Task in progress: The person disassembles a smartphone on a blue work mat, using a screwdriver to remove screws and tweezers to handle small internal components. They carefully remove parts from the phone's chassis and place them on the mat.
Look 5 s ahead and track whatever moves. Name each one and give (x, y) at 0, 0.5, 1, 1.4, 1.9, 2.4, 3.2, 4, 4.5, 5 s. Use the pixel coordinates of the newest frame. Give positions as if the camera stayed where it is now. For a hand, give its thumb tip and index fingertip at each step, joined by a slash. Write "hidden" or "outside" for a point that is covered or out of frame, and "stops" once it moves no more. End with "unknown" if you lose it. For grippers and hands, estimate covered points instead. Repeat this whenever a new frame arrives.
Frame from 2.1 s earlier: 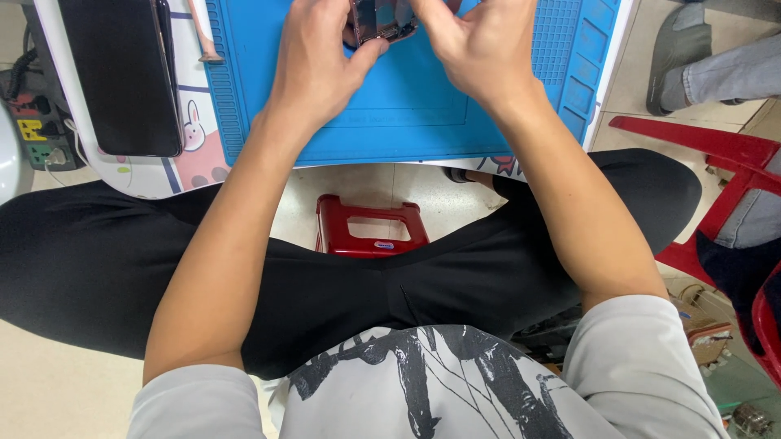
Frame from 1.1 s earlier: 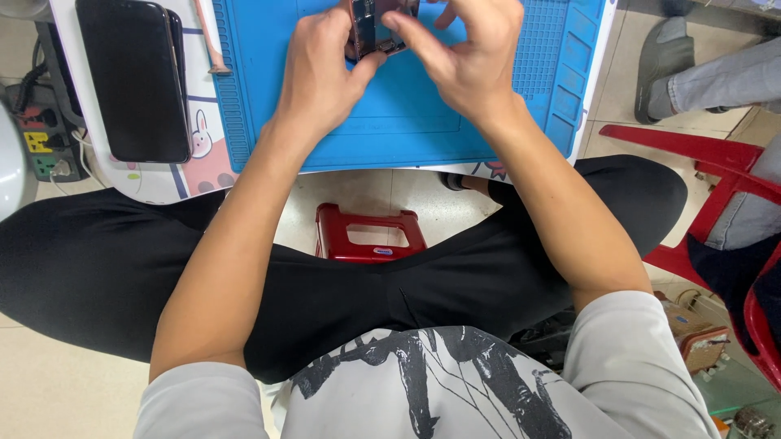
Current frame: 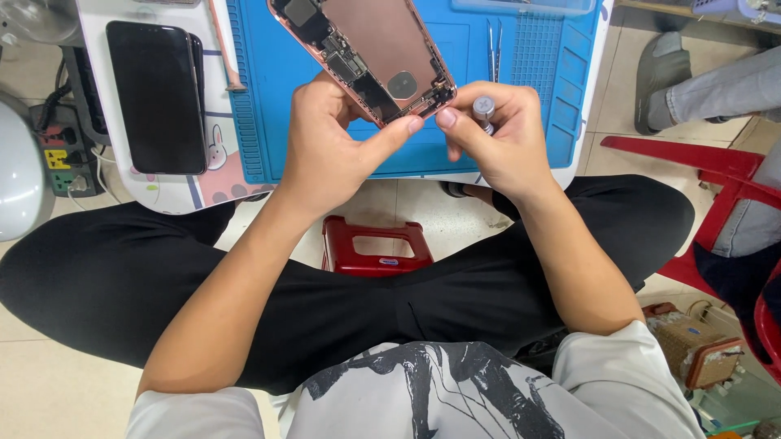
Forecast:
opened rose-gold phone chassis: (364, 46) (355, 45) (354, 45) (366, 52) (454, 70) (412, 126) (398, 114) stops
silver precision screwdriver: (484, 115) (483, 112) (474, 106) (468, 99) (546, 32) (451, 71) outside outside stops
silver precision screwdriver with round cap: hidden hidden hidden hidden hidden hidden hidden hidden outside (507, 53)
left hand: (417, 116)/(405, 106) (418, 115)/(404, 101) (417, 113)/(407, 94) (420, 113)/(418, 101) (410, 111)/(424, 86) (400, 118)/(401, 66) (372, 80)/(375, 51) (302, 28)/(294, 13) (311, 20)/(303, 9) (310, 14)/(301, 10)
right hand: (439, 111)/(435, 119) (437, 111)/(439, 122) (426, 109)/(431, 111) (433, 101)/(439, 107) (514, 23)/(518, 25) (423, 70)/(421, 60) outside unknown

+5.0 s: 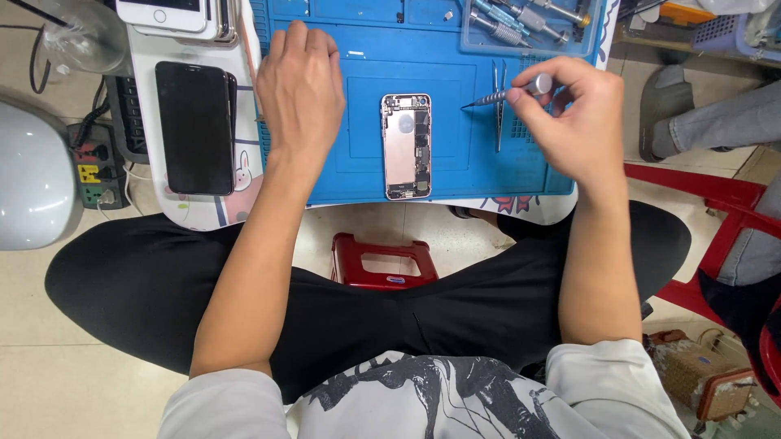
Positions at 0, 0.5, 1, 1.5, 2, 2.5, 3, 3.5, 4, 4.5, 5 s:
silver precision screwdriver with round cap: (510, 94) (529, 85) (507, 122) (502, 121) (469, 98) (432, 90) (428, 93) (413, 101) (413, 94) (414, 102) (430, 88)
left hand: (334, 55)/(327, 53) (396, 106)/(404, 103) (401, 121)/(415, 116) (399, 122)/(413, 114) (389, 133)/(371, 98) (390, 137)/(373, 104) stops
right hand: (513, 88)/(513, 88) (509, 83)/(505, 80) (482, 119)/(478, 117) (479, 116)/(476, 114) (451, 98)/(447, 96) (407, 95)/(408, 100) (404, 97)/(407, 100) (390, 95)/(392, 100) (386, 95)/(412, 60) (396, 81)/(396, 93) (400, 77)/(392, 73)

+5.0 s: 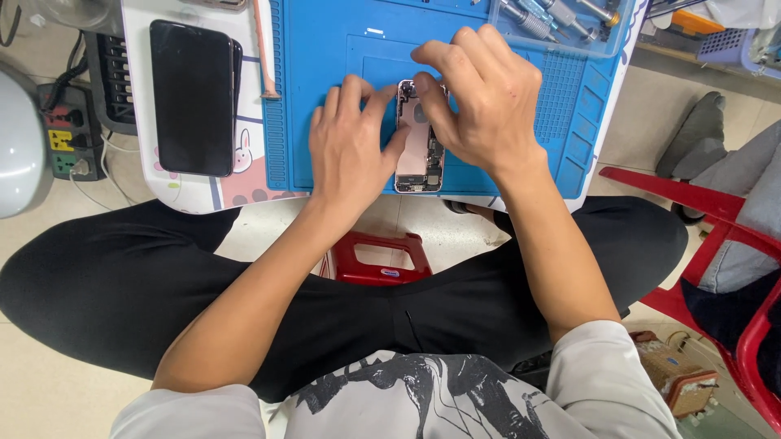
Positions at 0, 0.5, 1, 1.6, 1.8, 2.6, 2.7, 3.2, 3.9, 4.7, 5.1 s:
silver precision screwdriver with round cap: (459, 80) (482, 62) (506, 44) (628, 10) (628, 8) (598, 4) stops
curved metal tweezers: (529, 95) (529, 95) (529, 95) (529, 95) (529, 95) (529, 95) (529, 95) (495, 77) (421, 55) (469, 88) (554, 148)
tiny silver metal bracket: (375, 32) (375, 32) (375, 32) (375, 32) (375, 32) (375, 32) (375, 32) (375, 32) (375, 32) (403, 61) (444, 89)
left hand: (403, 126)/(393, 89) (402, 125)/(392, 91) (405, 127)/(392, 88) (403, 122)/(402, 102) (403, 123)/(403, 102) (391, 73)/(384, 51) (383, 63)/(371, 32) (378, 58)/(369, 34) (375, 59)/(365, 34) (408, 68)/(413, 59) (437, 99)/(448, 93)
right hand: (432, 62)/(424, 56) (445, 53)/(422, 57) (540, 17)/(530, 21) (636, 14)/(631, 12) (631, 7)/(626, 5) (560, 27)/(571, 41) (517, 82)/(544, 91) (484, 79)/(472, 77) (425, 52)/(414, 56) (460, 77)/(449, 76) (492, 109)/(484, 105)

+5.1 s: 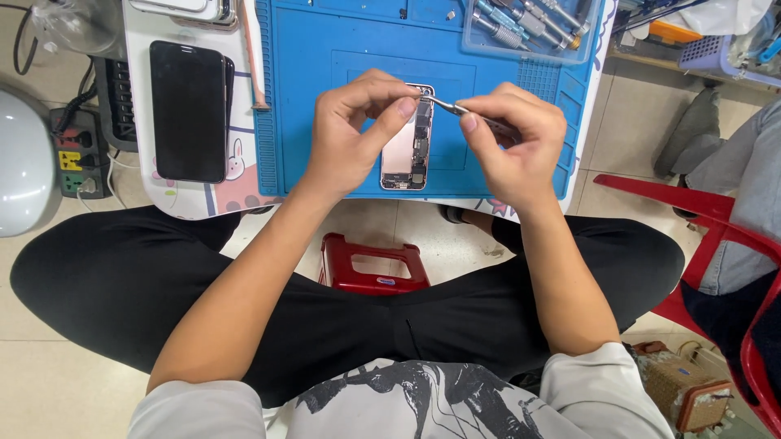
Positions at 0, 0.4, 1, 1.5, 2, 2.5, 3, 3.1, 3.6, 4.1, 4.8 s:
curved metal tweezers: (466, 113) (469, 149) (458, 164) (453, 145) (439, 108) (432, 110) (433, 109) (433, 108) (449, 85) (419, 100) (423, 99)
tiny silver metal bracket: (417, 94) hidden hidden hidden (401, 94) (398, 99) (402, 96) (402, 96) hidden hidden hidden
left hand: (411, 103)/(422, 97) (420, 136)/(439, 129) (420, 159)/(429, 153) (422, 147)/(432, 133) (394, 136)/(377, 91) (389, 130)/(382, 99) (383, 129)/(392, 96) (383, 128)/(391, 97) (383, 128)/(391, 97) (383, 130)/(388, 99) (387, 131)/(380, 96)
right hand: (463, 110)/(457, 108) (480, 148)/(476, 142) (465, 154)/(465, 155) (461, 149)/(457, 141) (448, 111)/(437, 116) (443, 113)/(434, 116) (442, 111)/(432, 116) (442, 111)/(433, 116) (439, 100)/(439, 85) (414, 101)/(407, 99) (411, 103)/(409, 95)

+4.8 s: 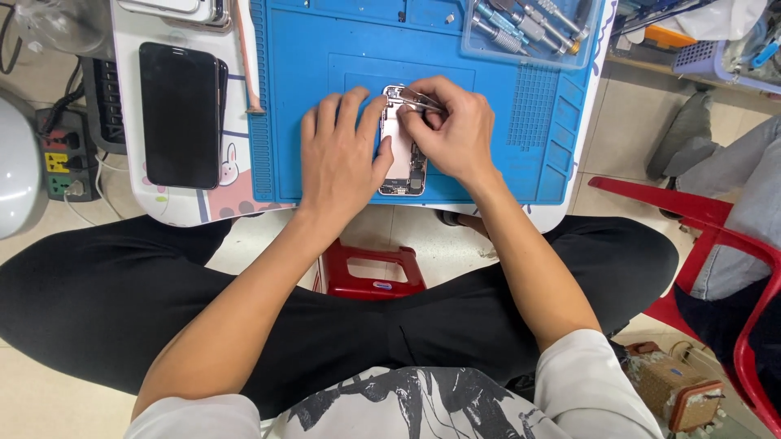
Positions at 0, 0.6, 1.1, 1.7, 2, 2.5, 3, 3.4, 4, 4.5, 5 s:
curved metal tweezers: (423, 104) (471, 40) (427, 50) (419, 60) (420, 59) (424, 57) (422, 51) (406, 53) (402, 55) (406, 56) (457, 106)
left hand: (386, 135)/(380, 100) (348, 69)/(355, 49) (351, 73)/(347, 33) (351, 69)/(338, 52) (349, 67)/(341, 53) (361, 69)/(354, 58) (356, 68)/(344, 36) (356, 69)/(337, 35) (356, 69)/(337, 37) (356, 70)/(337, 38) (396, 115)/(377, 78)
right hand: (411, 108)/(409, 99) (447, 73)/(458, 22) (406, 47)/(402, 50) (394, 55)/(391, 56) (396, 54)/(393, 60) (396, 53)/(391, 72) (399, 46)/(395, 52) (385, 48)/(379, 42) (382, 50)/(376, 45) (385, 50)/(380, 46) (443, 100)/(441, 91)

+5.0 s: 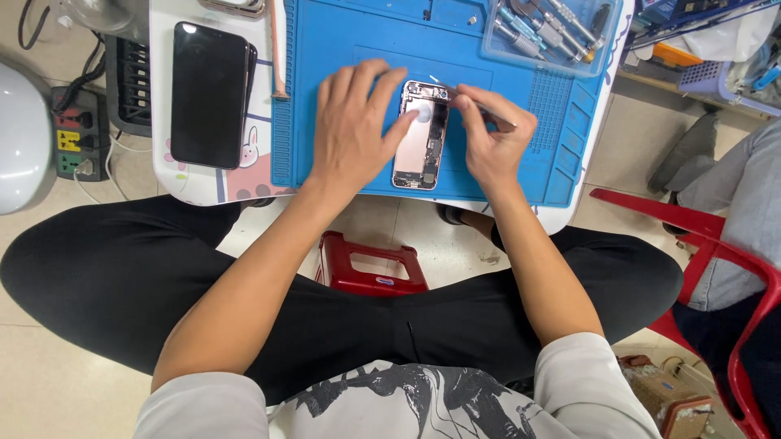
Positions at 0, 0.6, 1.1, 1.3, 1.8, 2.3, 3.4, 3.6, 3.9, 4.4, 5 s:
curved metal tweezers: (476, 104) (466, 125) (461, 128) (458, 130) (457, 130) (459, 130) (458, 131) (459, 132) (476, 129) (490, 128) (490, 128)
left hand: (416, 109)/(401, 72) (416, 132)/(415, 94) (404, 131)/(414, 94) stops
right hand: (463, 97)/(461, 88) (453, 117)/(450, 110) (447, 119)/(444, 112) (444, 123)/(442, 116) (442, 122)/(440, 115) (444, 121)/(441, 112) (444, 122)/(441, 115) (444, 122)/(441, 115) (459, 119)/(459, 110) (506, 131)/(487, 126) (556, 40)/(567, 36)

